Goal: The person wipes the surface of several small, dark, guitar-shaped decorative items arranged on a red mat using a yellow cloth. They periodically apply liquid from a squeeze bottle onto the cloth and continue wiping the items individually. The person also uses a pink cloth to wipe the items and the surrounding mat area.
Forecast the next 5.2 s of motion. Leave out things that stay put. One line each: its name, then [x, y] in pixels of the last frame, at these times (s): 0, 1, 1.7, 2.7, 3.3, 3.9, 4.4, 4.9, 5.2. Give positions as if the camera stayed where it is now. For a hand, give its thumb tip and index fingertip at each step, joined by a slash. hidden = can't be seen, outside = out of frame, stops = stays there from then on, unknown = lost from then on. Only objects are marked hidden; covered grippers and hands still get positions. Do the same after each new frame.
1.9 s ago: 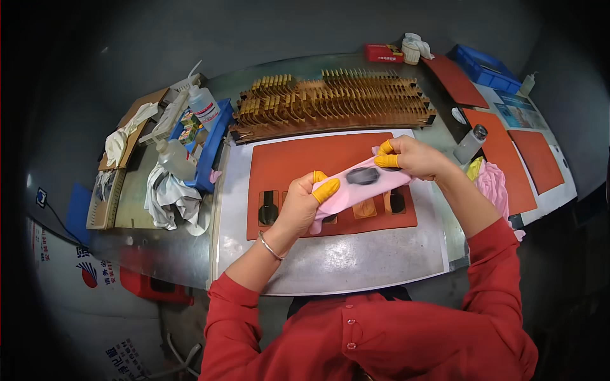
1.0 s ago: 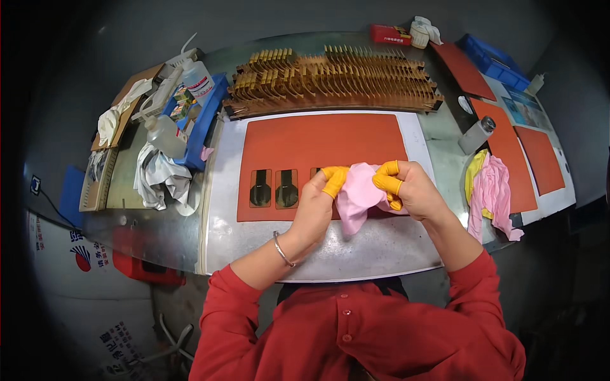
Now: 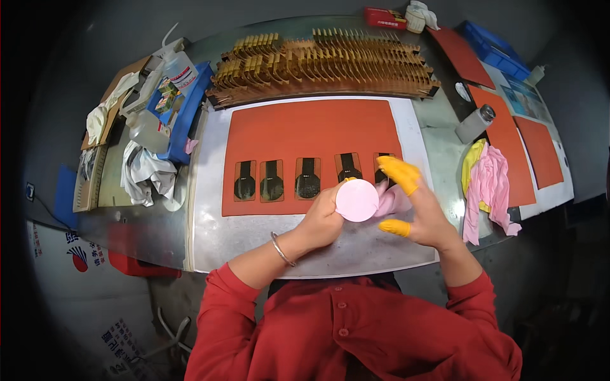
pink cloth wrapped over a round pad: [360, 201] [396, 277] [377, 209] [513, 128] [502, 115] [399, 191] [399, 187] [396, 187] [396, 177]
left hand: [356, 205]/[371, 196] [371, 278]/[389, 242] [342, 195]/[354, 195] [350, 236]/[359, 220] [289, 203]/[293, 191] [193, 165]/[194, 157] stops
right hand: [375, 220]/[379, 177] [376, 260]/[366, 266] [349, 218]/[353, 213] [502, 109]/[502, 107] [498, 111]/[499, 105] [391, 185]/[393, 183] [391, 186]/[392, 183] [391, 187]/[392, 185] [390, 175]/[394, 175]

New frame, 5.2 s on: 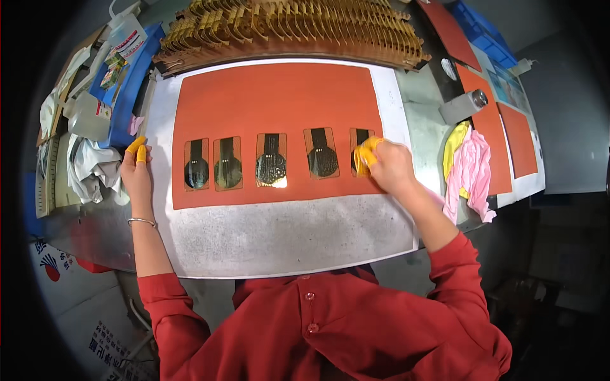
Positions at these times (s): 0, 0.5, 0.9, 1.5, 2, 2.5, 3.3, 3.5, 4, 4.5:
pink cloth wrapped over a round pad: [374, 156] [374, 150] [373, 159] [375, 158] [375, 134] [375, 136] [377, 132] [376, 144] [377, 135] [381, 130]
right hand: [367, 154]/[371, 153] [367, 151]/[370, 151] [367, 156]/[371, 156] [368, 155]/[372, 155] [368, 135]/[373, 137] [365, 136]/[372, 137] [367, 129]/[370, 127] [369, 138]/[371, 137] [370, 136]/[374, 134] [371, 131]/[375, 130]

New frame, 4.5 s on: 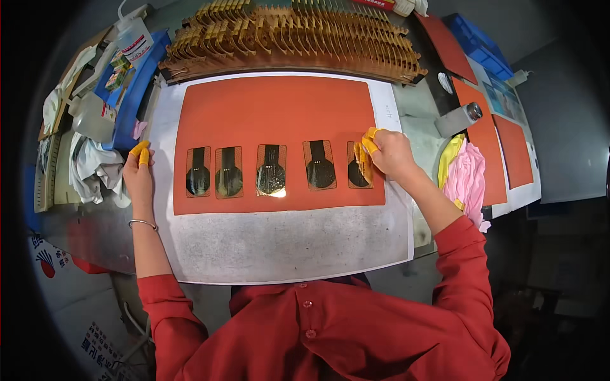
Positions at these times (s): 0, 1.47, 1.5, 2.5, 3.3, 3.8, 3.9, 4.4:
pink cloth wrapped over a round pad: [376, 143] [373, 181] [373, 184] [372, 177] [368, 171] [371, 181] [371, 183] [370, 170]
right hand: [366, 144]/[370, 143] [364, 182]/[368, 181] [365, 184]/[370, 184] [368, 181]/[371, 181] [366, 164]/[367, 164] [362, 182]/[366, 181] [364, 180]/[367, 180] [367, 168]/[369, 169]

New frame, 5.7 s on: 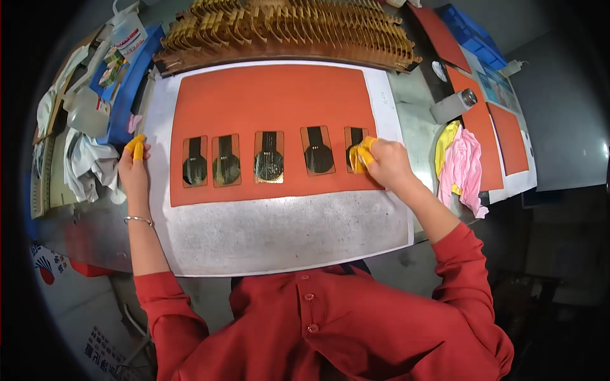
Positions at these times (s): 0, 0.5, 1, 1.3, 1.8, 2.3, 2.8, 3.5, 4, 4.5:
pink cloth wrapped over a round pad: [370, 152] [370, 169] [484, 100] [480, 108] [373, 166] [370, 154] [371, 168] [371, 139] [369, 151] [370, 138]
right hand: [363, 149]/[368, 151] [367, 169]/[369, 167] [478, 97]/[481, 98] [474, 93]/[476, 92] [368, 162]/[371, 160] [365, 149]/[367, 149] [365, 162]/[367, 160] [368, 140]/[371, 141] [368, 148]/[371, 148] [362, 138]/[367, 137]

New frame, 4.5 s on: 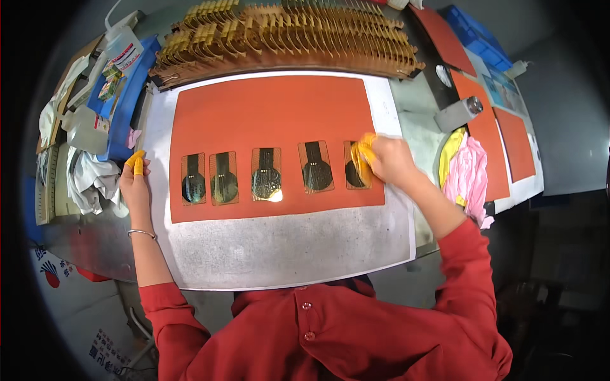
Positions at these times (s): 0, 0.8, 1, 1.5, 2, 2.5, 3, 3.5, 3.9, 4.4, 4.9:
pink cloth wrapped over a round pad: [372, 150] [370, 138] [364, 179] [372, 145] [342, 145] [329, 181] [296, 178] [263, 152] [247, 162] [267, 239] [410, 168]
left hand: [139, 163]/[142, 152] [138, 163]/[141, 152] [137, 163]/[140, 153] [140, 160]/[143, 151] [141, 160]/[144, 151] [145, 158]/[147, 149] [149, 160]/[149, 150] [158, 160]/[156, 150] [160, 160]/[158, 149] [155, 166]/[150, 152] [348, 192]/[354, 136]
right hand: [363, 150]/[369, 149] [362, 149]/[366, 147] [359, 179]/[359, 177] [362, 151]/[363, 150] [322, 158]/[322, 153] [316, 191]/[315, 187] [269, 179]/[270, 173] [237, 168]/[237, 164] [224, 180]/[226, 175] [252, 276]/[251, 272] [418, 139]/[412, 133]

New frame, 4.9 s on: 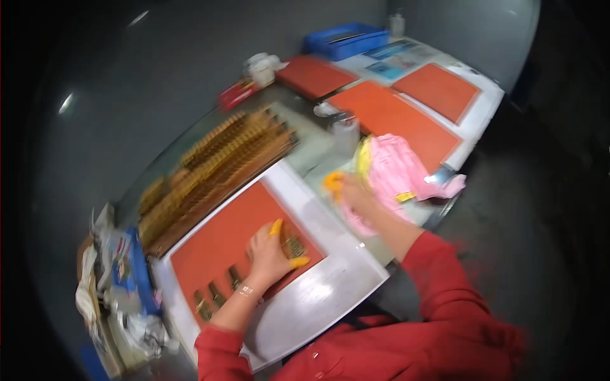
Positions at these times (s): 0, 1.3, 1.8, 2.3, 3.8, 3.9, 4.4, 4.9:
pink cloth wrapped over a round pad: [349, 205] [339, 207] [359, 210] [385, 214] [355, 207] [358, 204] [393, 208] [400, 207]
clear plate with dark guitar shape: [202, 306] [202, 306] [202, 306] [202, 306] hidden hidden [215, 309] [215, 311]
clear plate with dark guitar shape: [234, 278] hidden hidden [248, 279] [235, 281] stops
clear plate with dark guitar shape: hidden [247, 255] [258, 261] [263, 264] stops
left hand: [308, 259]/[284, 219] [256, 263]/[244, 233] [275, 264]/[258, 230] [275, 293]/[247, 250] [225, 300]/[209, 270] [217, 305]/[201, 277] [234, 312]/[207, 281] [219, 318]/[212, 297]
right hand: [336, 179]/[330, 178] [318, 193]/[321, 194] [353, 196]/[352, 188] [367, 198]/[365, 198] [335, 195]/[338, 192] [335, 194]/[337, 190] [378, 187]/[377, 185] [385, 187]/[383, 184]

